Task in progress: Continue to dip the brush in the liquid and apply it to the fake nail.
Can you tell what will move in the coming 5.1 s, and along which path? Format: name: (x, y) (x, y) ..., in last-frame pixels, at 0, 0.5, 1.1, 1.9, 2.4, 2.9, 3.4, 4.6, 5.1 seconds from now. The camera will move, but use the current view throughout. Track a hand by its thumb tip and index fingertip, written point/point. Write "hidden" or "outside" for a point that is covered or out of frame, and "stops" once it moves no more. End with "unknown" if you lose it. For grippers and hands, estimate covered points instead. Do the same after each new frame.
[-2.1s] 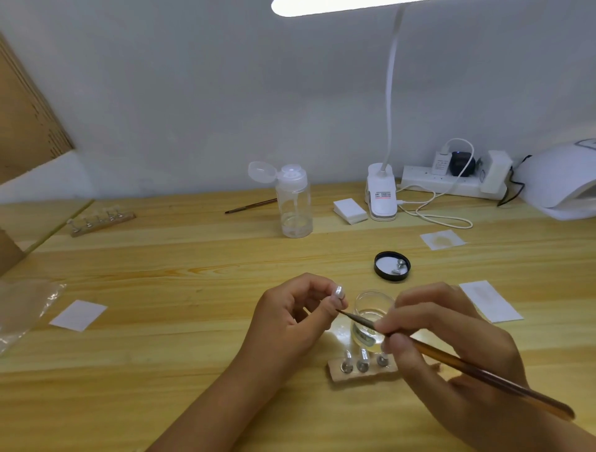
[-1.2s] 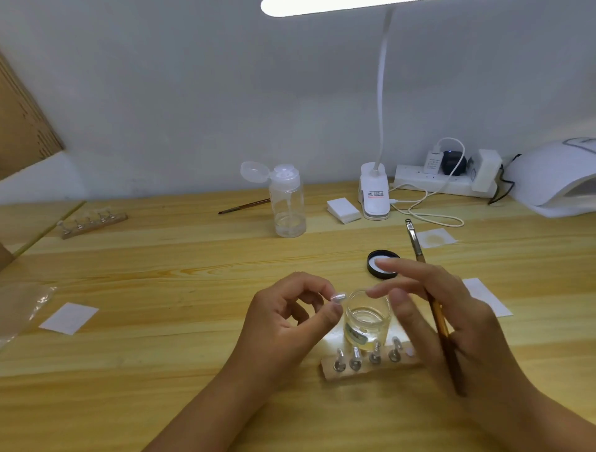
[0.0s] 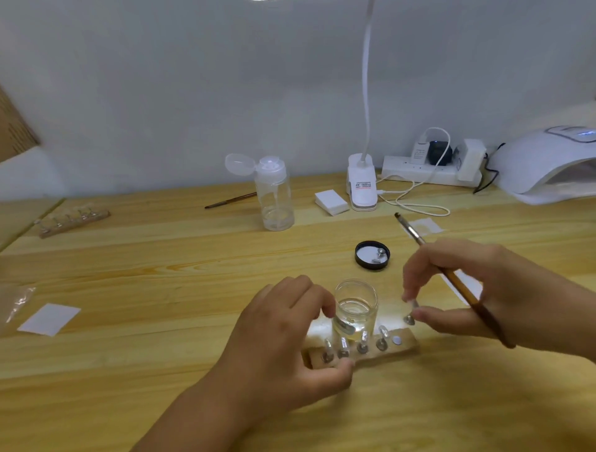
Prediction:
nail brush with brown handle: (454, 281) (443, 294) (412, 306) (451, 270) (473, 279) (486, 322) (463, 350) (477, 351) (479, 345)
fake nail on metal peg: (411, 312) (400, 332) (401, 335) (402, 342) stops
fake nail on metal peg: (344, 349) (344, 349) (344, 349) (347, 346) (347, 346) (332, 312) (333, 305) (333, 303) (332, 299)
left hand: (352, 365)/(334, 321) (345, 362)/(333, 344) (344, 363)/(337, 348) (355, 358)/(348, 347) (347, 345)/(345, 341) (329, 310)/(332, 306) (330, 308)/(336, 304) (328, 307)/(336, 298) (335, 301)/(337, 298)
right hand: (411, 324)/(402, 292) (405, 348)/(385, 298) (392, 354)/(393, 318) (415, 253)/(393, 251) (446, 242)/(410, 262) (453, 273)/(391, 286) (425, 298)/(371, 304) (443, 291)/(381, 312) (443, 285)/(381, 308)

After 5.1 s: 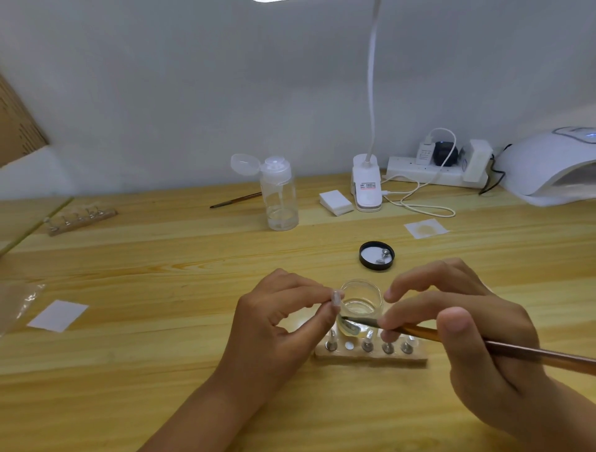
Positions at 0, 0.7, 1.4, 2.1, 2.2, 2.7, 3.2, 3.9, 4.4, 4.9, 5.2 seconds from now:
nail brush with brown handle: (484, 346) (491, 319) (489, 312) (483, 311) (481, 311) (475, 313) (475, 319) (425, 304) (444, 332) (502, 353) (478, 344)
fake nail on metal peg: (336, 299) (343, 317) (355, 335) (356, 340) (353, 338) (349, 337) (344, 343) (344, 347) stops
fake nail on metal peg: (368, 342) (368, 342) (368, 342) (368, 342) (368, 342) (368, 342) (368, 342) (356, 318) (347, 300) stops
left hand: (340, 301)/(342, 298) (349, 319)/(347, 319) (357, 342)/(357, 333) (361, 348)/(360, 340) (360, 348)/(358, 340) (357, 348)/(351, 342) (356, 348)/(356, 335) (361, 338)/(357, 333) (342, 304)/(350, 298) (344, 304)/(354, 296) (344, 306)/(354, 306)
right hand: (449, 286)/(386, 308) (464, 264)/(397, 290) (462, 260)/(398, 283) (452, 261)/(396, 281) (451, 262)/(396, 283) (445, 263)/(394, 287) (442, 266)/(391, 289) (468, 260)/(396, 301) (463, 291)/(392, 303) (467, 288)/(396, 312) (445, 285)/(383, 300)

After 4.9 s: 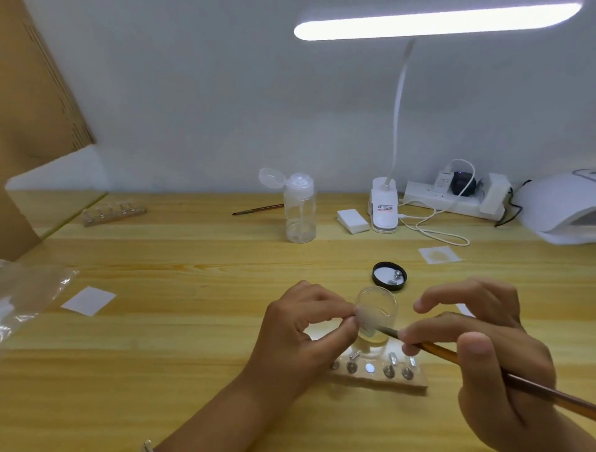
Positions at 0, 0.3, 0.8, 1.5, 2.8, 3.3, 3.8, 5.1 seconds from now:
nail brush with brown handle: (505, 377) (482, 366) (484, 365) (509, 347) (485, 355) (460, 288) (414, 277) (396, 280)
fake nail on metal peg: (361, 317) (358, 315) (360, 316) (361, 314) (358, 315) (357, 314) (376, 345) (373, 360)
left hand: (357, 318)/(367, 312) (357, 319)/(367, 321) (359, 320)/(365, 318) (362, 317)/(369, 311) (354, 320)/(366, 314) (360, 321)/(367, 318) (381, 351)/(382, 344) (383, 379)/(378, 362)
right hand: (476, 313)/(408, 330) (455, 309)/(396, 317) (460, 308)/(399, 319) (484, 291)/(412, 309) (460, 298)/(399, 324) (439, 272)/(436, 244) (403, 285)/(402, 267) (439, 290)/(405, 265)

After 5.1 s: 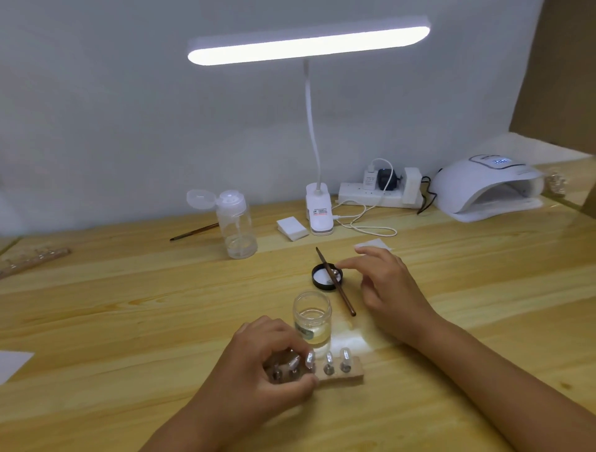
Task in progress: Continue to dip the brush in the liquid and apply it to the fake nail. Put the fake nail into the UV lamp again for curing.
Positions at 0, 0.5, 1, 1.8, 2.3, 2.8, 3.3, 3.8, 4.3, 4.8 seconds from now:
fake nail on metal peg: (346, 362) (346, 362) (346, 362) (347, 364) (434, 370) (573, 239) hidden hidden hidden hidden
fake nail on metal peg: (294, 365) (294, 365) (293, 365) (295, 368) (371, 362) (530, 222) hidden hidden hidden hidden
fake nail on metal peg: (310, 363) (310, 364) (310, 364) (311, 367) (393, 365) (544, 226) hidden hidden hidden hidden
wooden nail holder strip: (317, 371) (317, 371) (317, 371) (314, 374) (390, 371) (545, 235) (513, 204) (493, 205) hidden hidden
left hand: (318, 379)/(315, 363) (317, 381)/(315, 364) (301, 376)/(297, 368) (301, 391)/(297, 373) (317, 390)/(322, 334) (460, 359)/(453, 356) (493, 251)/(473, 238) (488, 243)/(464, 234) (494, 235)/(461, 227) (489, 233)/(467, 236)
right hand: (371, 282)/(339, 264) (379, 281)/(346, 265) (377, 279)/(345, 265) (362, 370)/(351, 362) (452, 398)/(452, 391) (563, 252)/(577, 259) (517, 210)/(526, 216) (483, 201)/(492, 206) (490, 207)/(483, 197) (490, 209)/(483, 197)

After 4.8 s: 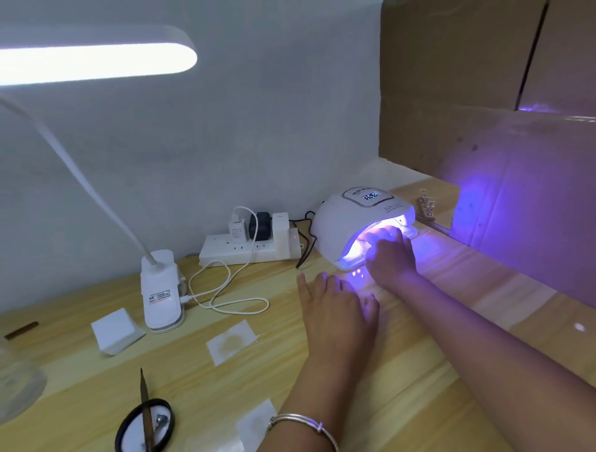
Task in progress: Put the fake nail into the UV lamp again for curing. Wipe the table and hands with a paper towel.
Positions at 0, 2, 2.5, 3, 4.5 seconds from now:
white paper towel: (256, 424) (256, 424) hidden hidden outside

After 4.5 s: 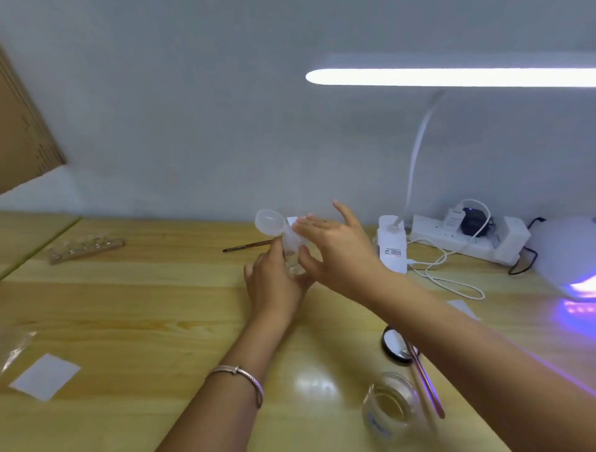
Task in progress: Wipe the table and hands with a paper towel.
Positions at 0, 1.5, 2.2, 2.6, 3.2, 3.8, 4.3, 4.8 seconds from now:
white paper towel: (294, 226) outside outside outside outside outside hidden hidden
left hand: (314, 261)/(292, 243) outside outside outside outside outside/(361, 425) (219, 427)/(231, 432) (209, 433)/(226, 437)
right hand: (302, 235)/(293, 219) outside outside outside outside outside outside outside

